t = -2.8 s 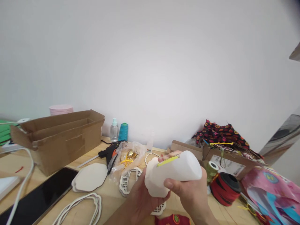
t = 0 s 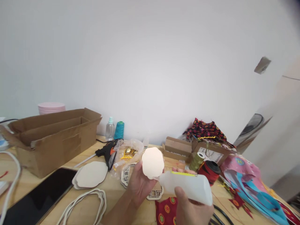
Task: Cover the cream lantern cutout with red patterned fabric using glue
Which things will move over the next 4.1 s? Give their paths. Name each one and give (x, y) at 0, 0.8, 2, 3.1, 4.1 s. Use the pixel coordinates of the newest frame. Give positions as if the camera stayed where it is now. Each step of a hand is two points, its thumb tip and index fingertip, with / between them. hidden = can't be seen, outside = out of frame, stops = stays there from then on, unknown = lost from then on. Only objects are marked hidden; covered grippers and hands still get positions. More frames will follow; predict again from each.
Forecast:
white glue bottle with yellow label: (185, 186) (187, 184) (182, 184) (181, 184) (203, 167)
left hand: (142, 157)/(150, 147) (142, 158)/(149, 147) (148, 160)/(157, 152) (144, 158)/(152, 148) (137, 161)/(152, 148)
right hand: (175, 182)/(184, 171) (177, 182)/(186, 171) (168, 183)/(179, 172) (168, 184)/(178, 171) (210, 162)/(204, 156)

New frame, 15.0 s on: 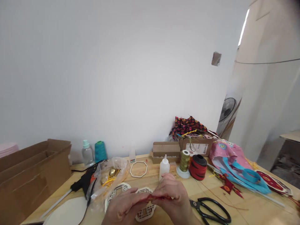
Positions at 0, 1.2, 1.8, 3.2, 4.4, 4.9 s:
red patterned fabric piece: (150, 199) (153, 207) (157, 206) (155, 207) (152, 193) (144, 180)
left hand: (145, 203)/(150, 197) (146, 208)/(152, 204) (146, 210)/(152, 208) (151, 210)/(158, 207) (141, 187)/(144, 177) (142, 191)/(142, 177)
right hand: (151, 201)/(151, 200) (159, 208)/(153, 208) (153, 222)/(156, 204) (155, 209)/(156, 207) (160, 207)/(154, 211) (162, 188)/(162, 175)

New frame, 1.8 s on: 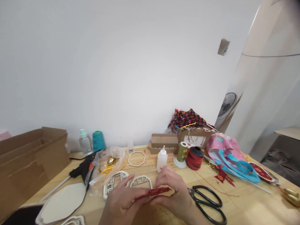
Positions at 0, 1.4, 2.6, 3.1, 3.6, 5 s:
red patterned fabric piece: (154, 193) (152, 193) (149, 180) (141, 168) (146, 185) (144, 194)
left hand: (143, 196)/(149, 193) (147, 196)/(154, 193) (138, 175)/(141, 166) (139, 178)/(139, 166) (123, 168)/(141, 169) (146, 194)/(149, 189)
right hand: (149, 207)/(153, 190) (152, 195)/(153, 193) (156, 193)/(151, 197) (159, 176)/(159, 164) (158, 182)/(158, 162) (158, 190)/(155, 185)

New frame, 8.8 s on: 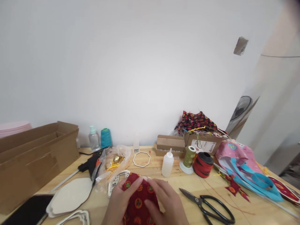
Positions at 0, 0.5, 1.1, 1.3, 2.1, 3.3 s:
white glue bottle with yellow label: (168, 164) (167, 162) (181, 154) (184, 155) (174, 176) (175, 179)
red patterned fabric piece: (139, 201) (140, 196) (140, 185) (144, 195) (147, 203) (144, 201)
left hand: (143, 177)/(140, 181) (138, 177)/(138, 177) (139, 177)/(138, 176) (143, 176)/(143, 178) (149, 183)/(148, 187) (145, 180)/(146, 180)
right hand: (154, 195)/(150, 179) (165, 167)/(166, 158) (186, 158)/(187, 149) (191, 152)/(187, 148) (168, 181)/(176, 166) (165, 183)/(172, 170)

